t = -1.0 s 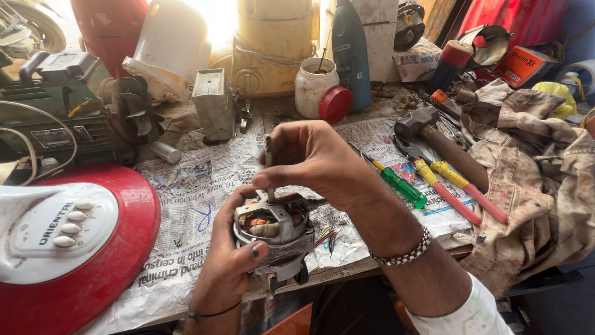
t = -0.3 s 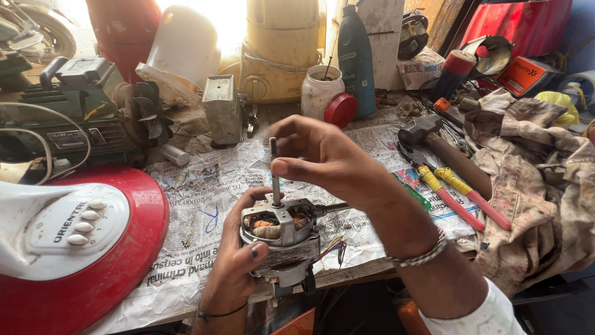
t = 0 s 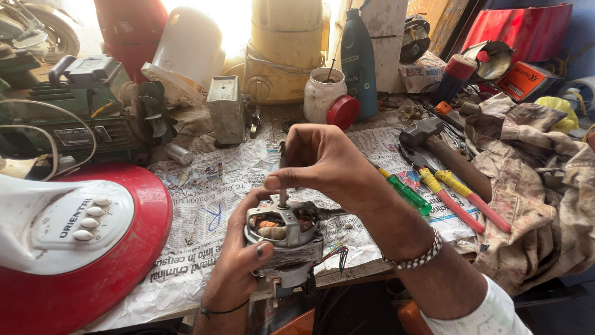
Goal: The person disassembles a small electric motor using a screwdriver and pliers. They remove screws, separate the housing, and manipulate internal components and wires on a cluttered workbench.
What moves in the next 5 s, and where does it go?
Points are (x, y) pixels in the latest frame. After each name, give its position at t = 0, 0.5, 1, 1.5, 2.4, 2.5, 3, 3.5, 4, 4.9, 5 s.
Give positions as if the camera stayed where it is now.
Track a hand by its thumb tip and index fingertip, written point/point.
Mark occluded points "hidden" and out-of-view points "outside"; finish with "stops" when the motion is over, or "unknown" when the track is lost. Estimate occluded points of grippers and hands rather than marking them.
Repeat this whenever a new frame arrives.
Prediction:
small metal electric fan motor: (285, 239) (288, 242) (285, 241) (296, 254) (331, 273) (342, 264) (395, 211) (414, 202) (443, 186) (451, 130) (447, 60)
red and white table fan stand: (51, 228) (51, 228) (51, 228) (51, 228) (51, 228) (51, 228) (34, 223) outside (150, 200) (166, 156) (166, 156)
left hand: (265, 242)/(271, 190) (266, 240)/(269, 188) (260, 243)/(277, 189) (291, 259)/(262, 157) (87, 205)/(50, 191) outside (1, 157)/outside outside (99, 81)/(40, 47) (126, 96)/outside (148, 61)/outside
right hand: (270, 177)/(278, 160) (292, 176)/(264, 160) (283, 176)/(282, 165) (320, 285)/(278, 205) (357, 299)/(328, 217) (369, 289)/(340, 208) (415, 193)/(398, 167) (453, 181)/(433, 165) (477, 170)/(451, 169) (445, 138)/(454, 115) (466, 59)/(450, 56)

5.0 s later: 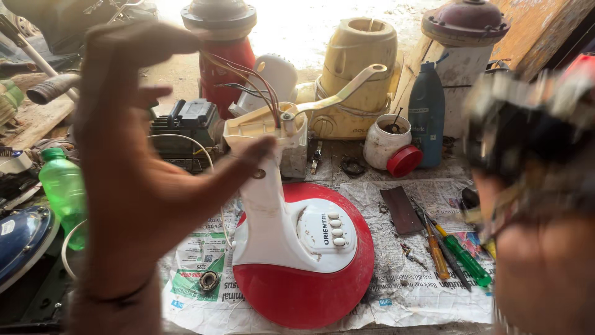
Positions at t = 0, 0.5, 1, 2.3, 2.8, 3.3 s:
small metal electric fan motor: (535, 130) outside outside outside outside hidden
left hand: (266, 145)/(196, 47) (322, 157)/(291, 108) (303, 136)/(307, 102) (295, 117)/(310, 110) (298, 118)/(312, 106) (316, 143)/(300, 124)
right hand: (559, 137)/(538, 123) outside outside outside outside unknown

